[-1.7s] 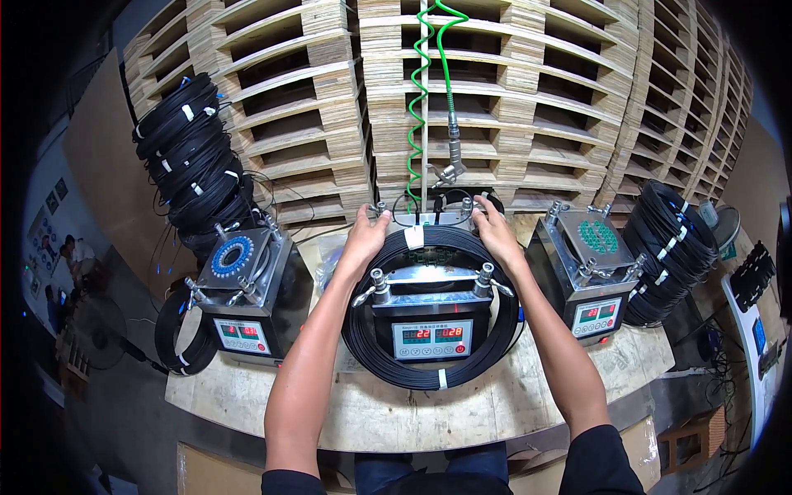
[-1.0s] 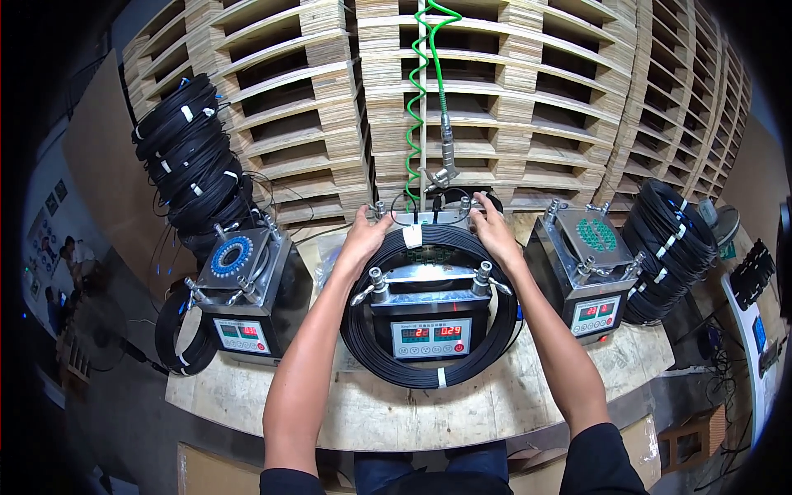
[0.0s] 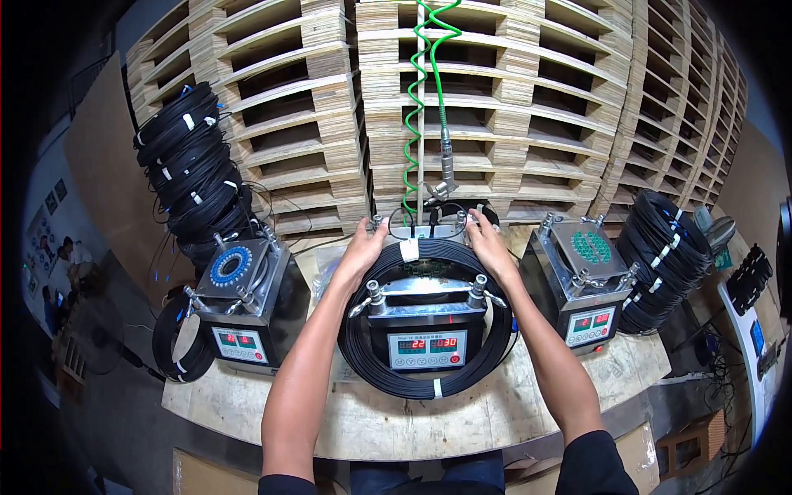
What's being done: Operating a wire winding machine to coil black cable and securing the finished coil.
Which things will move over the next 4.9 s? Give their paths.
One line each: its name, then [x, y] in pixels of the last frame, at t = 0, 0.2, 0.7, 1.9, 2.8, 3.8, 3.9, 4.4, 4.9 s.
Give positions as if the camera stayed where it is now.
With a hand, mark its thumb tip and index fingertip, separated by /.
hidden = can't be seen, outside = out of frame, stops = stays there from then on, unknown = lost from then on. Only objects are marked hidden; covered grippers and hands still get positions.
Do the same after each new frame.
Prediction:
left hand: [386, 219]/[364, 221] [382, 216]/[360, 221] [387, 217]/[365, 221] [379, 215]/[361, 216] [375, 220]/[359, 219] [378, 210]/[381, 218] [376, 210]/[378, 218] [380, 203]/[405, 217] [358, 248]/[361, 252]
right hand: [465, 221]/[470, 211] [464, 222]/[469, 209] [463, 222]/[468, 212] [460, 202]/[469, 223] [444, 218]/[454, 202] [479, 230]/[472, 221] [480, 230]/[470, 223] [480, 230]/[474, 221] [479, 223]/[475, 215]

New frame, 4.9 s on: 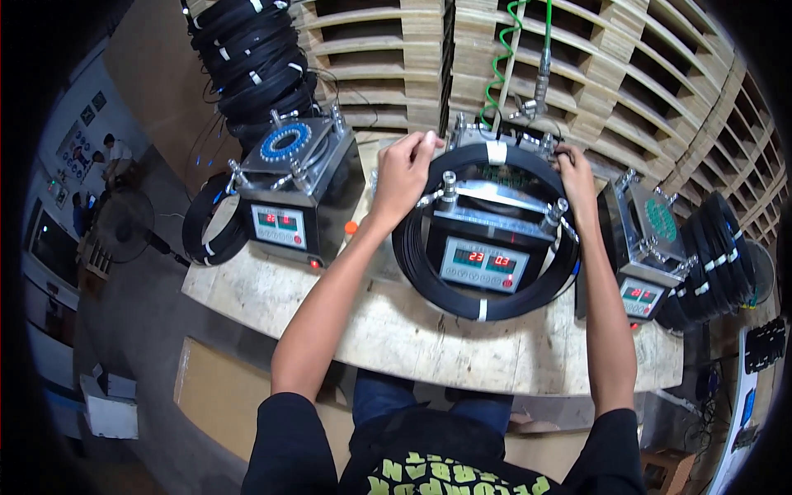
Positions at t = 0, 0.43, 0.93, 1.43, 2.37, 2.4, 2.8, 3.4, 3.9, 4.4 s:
metal clamp lever: [429, 198] [426, 199] [432, 196] [465, 200] stops
metal clamp lever: [568, 229] [568, 229] [568, 229] [568, 229] [556, 235] [546, 232] [529, 207] [538, 221] stops
left hand: [434, 140]/[435, 147] [420, 209]/[419, 197] [437, 209]/[423, 201] [467, 204]/[462, 199] [465, 208]/[439, 151] [465, 207]/[439, 150] [466, 210]/[438, 151] [464, 217]/[436, 157] [465, 215]/[438, 157] [483, 131]/[471, 113]
right hand: [560, 153]/[555, 145] [558, 154]/[552, 146] [559, 154]/[552, 145] [573, 159]/[572, 150] [546, 235]/[557, 237] [539, 234]/[549, 237] [510, 211]/[521, 204] [511, 165]/[514, 160] [512, 159]/[510, 156] [519, 149]/[529, 143]

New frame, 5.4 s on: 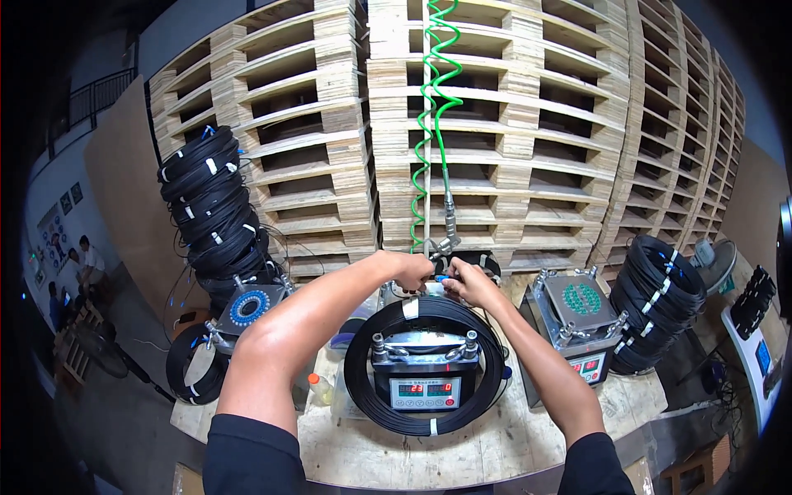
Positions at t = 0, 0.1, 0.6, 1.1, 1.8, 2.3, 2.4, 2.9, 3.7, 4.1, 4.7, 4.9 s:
black cable coil with white tape and blue connectors: [424, 366] [428, 365] [428, 366] [425, 369] [428, 367] [425, 355] [427, 364] [421, 478] stops
square metal fixture plate with green connector holders: [423, 324] [423, 324] [423, 324] [423, 324] [423, 324] [423, 324] [423, 324] [423, 324] [423, 324] [428, 315] [419, 289] [404, 282]
left hand: [421, 290]/[419, 286] [432, 279]/[428, 277] [388, 288]/[383, 301] [396, 310]/[392, 314] [359, 336]/[364, 320] [359, 320]/[362, 299] [355, 329]/[358, 306] [376, 446]/[371, 429] [362, 463]/[366, 429] [380, 308]/[381, 304] [400, 315]/[398, 290] [389, 304]/[391, 296]
right hand: [444, 282]/[455, 278] [450, 282]/[459, 278] [482, 284]/[473, 277] [469, 305]/[461, 294] [496, 328]/[490, 315] [499, 314]/[495, 294] [509, 322]/[504, 300] [481, 438]/[478, 428] [493, 456]/[490, 427] [480, 305]/[478, 308] [456, 259]/[457, 271] [434, 246]/[435, 260]

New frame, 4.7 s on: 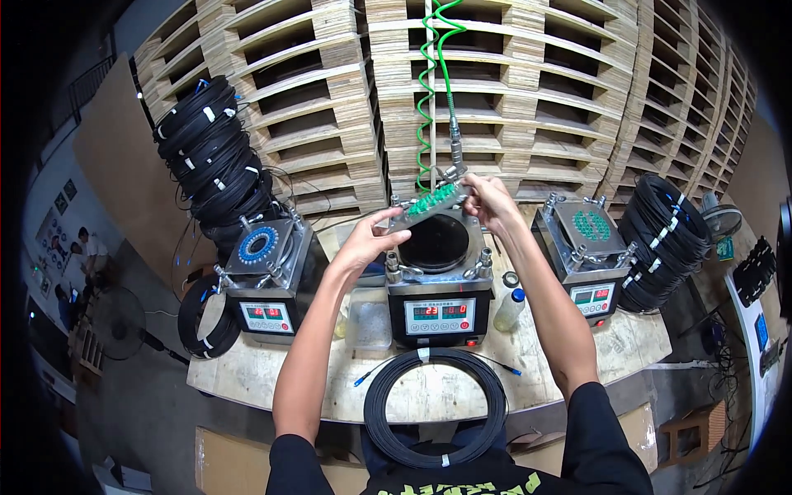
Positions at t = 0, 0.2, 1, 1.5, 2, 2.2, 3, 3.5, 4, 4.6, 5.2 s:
square metal fixture plate with green connector holders: [429, 204] [413, 201] [393, 187] stops
metal spray gun on green coiled hose: [457, 162] [457, 162] [457, 162] [457, 162] [455, 160] [468, 170] [477, 231] [435, 230] [418, 205] [451, 202] [502, 232]
left hand: [409, 235]/[406, 212] [398, 227]/[398, 220] [385, 212]/[382, 211] [382, 225]/[369, 207] [386, 224]/[370, 206] [388, 220]/[374, 205] [381, 218]/[370, 203] [383, 225]/[364, 196] [388, 234]/[358, 204] [388, 232]/[364, 195] [440, 262]/[449, 237]
right hand: [463, 178]/[465, 191] [440, 166]/[442, 180] [468, 218]/[464, 216] [466, 171]/[469, 158] [449, 163]/[457, 161] [464, 172]/[455, 154] [476, 234]/[475, 224] [433, 229]/[435, 218] [431, 197]/[434, 187] [463, 194]/[468, 187] [497, 234]/[497, 219]

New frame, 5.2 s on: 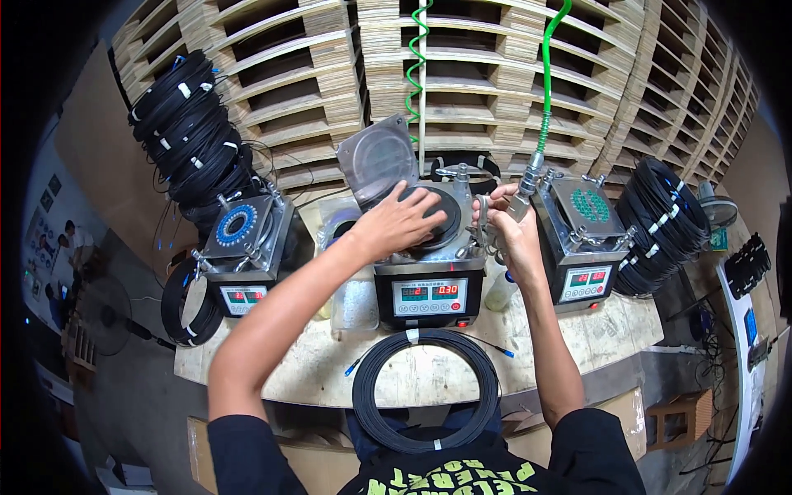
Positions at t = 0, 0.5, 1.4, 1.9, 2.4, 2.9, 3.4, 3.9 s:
metal spray gun on green coiled hose: [505, 210] [509, 211] [495, 209] [469, 207] [474, 211] [482, 201] [513, 200] [505, 198]
round black polishing pad: [431, 214] [429, 214] [396, 180] [395, 180] [389, 180] [392, 180] [424, 212] [426, 212]
left hand: [430, 238]/[440, 212] [415, 244]/[449, 226] [393, 204]/[386, 183] [392, 210]/[385, 184] [386, 207]/[376, 183] [387, 207]/[381, 185] [410, 238]/[415, 221] [414, 221]/[413, 207]
right hand: [494, 210]/[495, 194] [495, 210]/[497, 196] [481, 210]/[482, 194] [451, 203]/[458, 192] [460, 214]/[462, 197] [471, 194]/[476, 181] [500, 197]/[503, 182] [493, 193]/[495, 176]

